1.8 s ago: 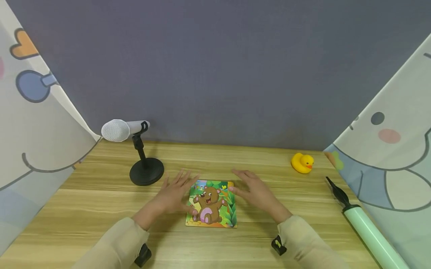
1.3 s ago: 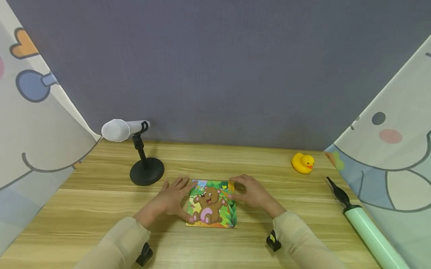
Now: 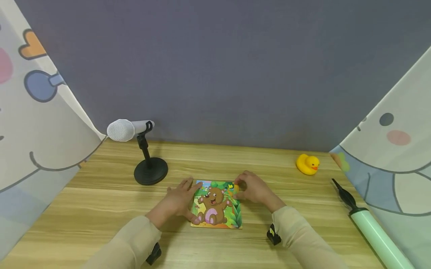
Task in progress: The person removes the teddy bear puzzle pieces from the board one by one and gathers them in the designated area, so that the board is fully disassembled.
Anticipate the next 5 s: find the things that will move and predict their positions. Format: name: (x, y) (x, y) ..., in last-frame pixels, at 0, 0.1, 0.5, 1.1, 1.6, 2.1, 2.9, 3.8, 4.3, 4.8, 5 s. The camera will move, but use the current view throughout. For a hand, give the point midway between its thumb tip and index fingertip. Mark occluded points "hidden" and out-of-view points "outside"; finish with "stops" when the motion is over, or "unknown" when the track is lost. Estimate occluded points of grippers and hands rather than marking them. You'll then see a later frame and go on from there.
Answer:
green puzzle piece with yellow butterfly: (231, 188) (231, 188) (231, 188) (239, 187) (254, 189) (263, 190) stops
right hand: (234, 195) (234, 195) (234, 196) (244, 192) (259, 193) (268, 196) (266, 195) (239, 204) (233, 211) stops

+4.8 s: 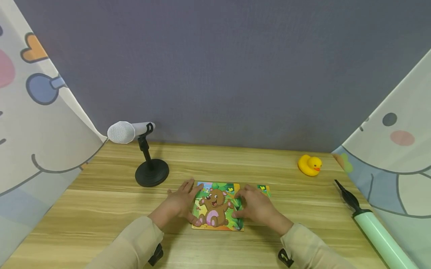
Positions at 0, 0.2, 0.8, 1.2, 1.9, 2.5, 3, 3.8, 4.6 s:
puzzle piece with bear paw and leaves: (233, 204) (233, 204) (233, 204) (233, 203) (232, 202) (232, 200) (232, 196) (259, 193) (281, 193)
right hand: (234, 214) (233, 213) (234, 213) (235, 213) (235, 209) (234, 206) (238, 202) (264, 198) (288, 198)

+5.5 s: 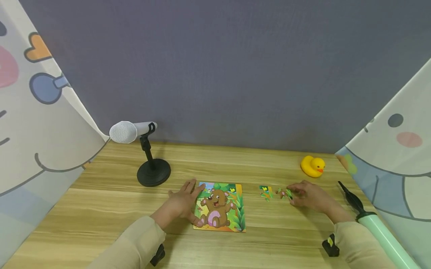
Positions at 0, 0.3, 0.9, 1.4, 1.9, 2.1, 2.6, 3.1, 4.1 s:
puzzle piece with light green leaves: (235, 220) (235, 220) (235, 220) (235, 220) (234, 219) (234, 219) (235, 217) (235, 214) (257, 198)
right hand: (292, 200) (285, 199) (256, 210) (239, 221) (237, 228) (237, 229) (237, 229) (240, 221) (261, 204)

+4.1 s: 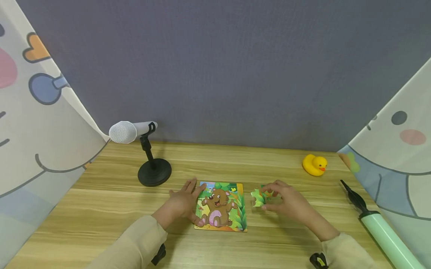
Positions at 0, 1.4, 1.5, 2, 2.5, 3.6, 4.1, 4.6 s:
puzzle piece with light green leaves: (258, 198) (304, 193) (305, 193) (307, 193) (307, 194) hidden (307, 194) (307, 194)
right hand: (263, 204) (312, 199) (312, 199) (314, 200) (314, 200) (271, 192) (249, 194) (232, 202)

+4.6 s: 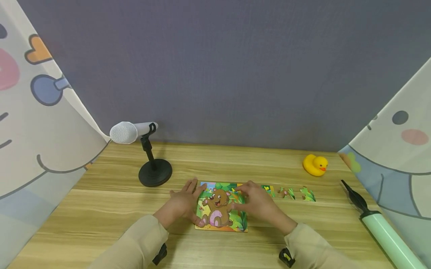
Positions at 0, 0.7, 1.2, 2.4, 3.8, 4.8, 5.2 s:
right hand: (232, 203) (226, 206) (225, 207) (223, 201) (224, 196) (225, 198) (227, 193)

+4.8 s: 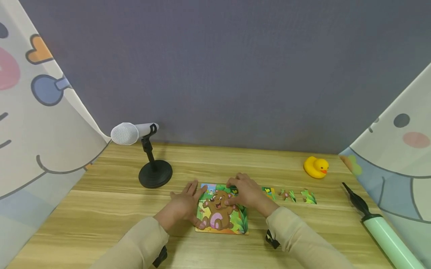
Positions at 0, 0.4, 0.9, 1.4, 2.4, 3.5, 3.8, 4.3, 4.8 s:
puzzle piece with bear forehead and treetops: (223, 191) (224, 189) (224, 189) (236, 187) (271, 211) stops
right hand: (226, 200) (227, 195) (227, 194) (240, 192) (277, 217) (277, 220) (273, 210) (250, 204) (230, 208)

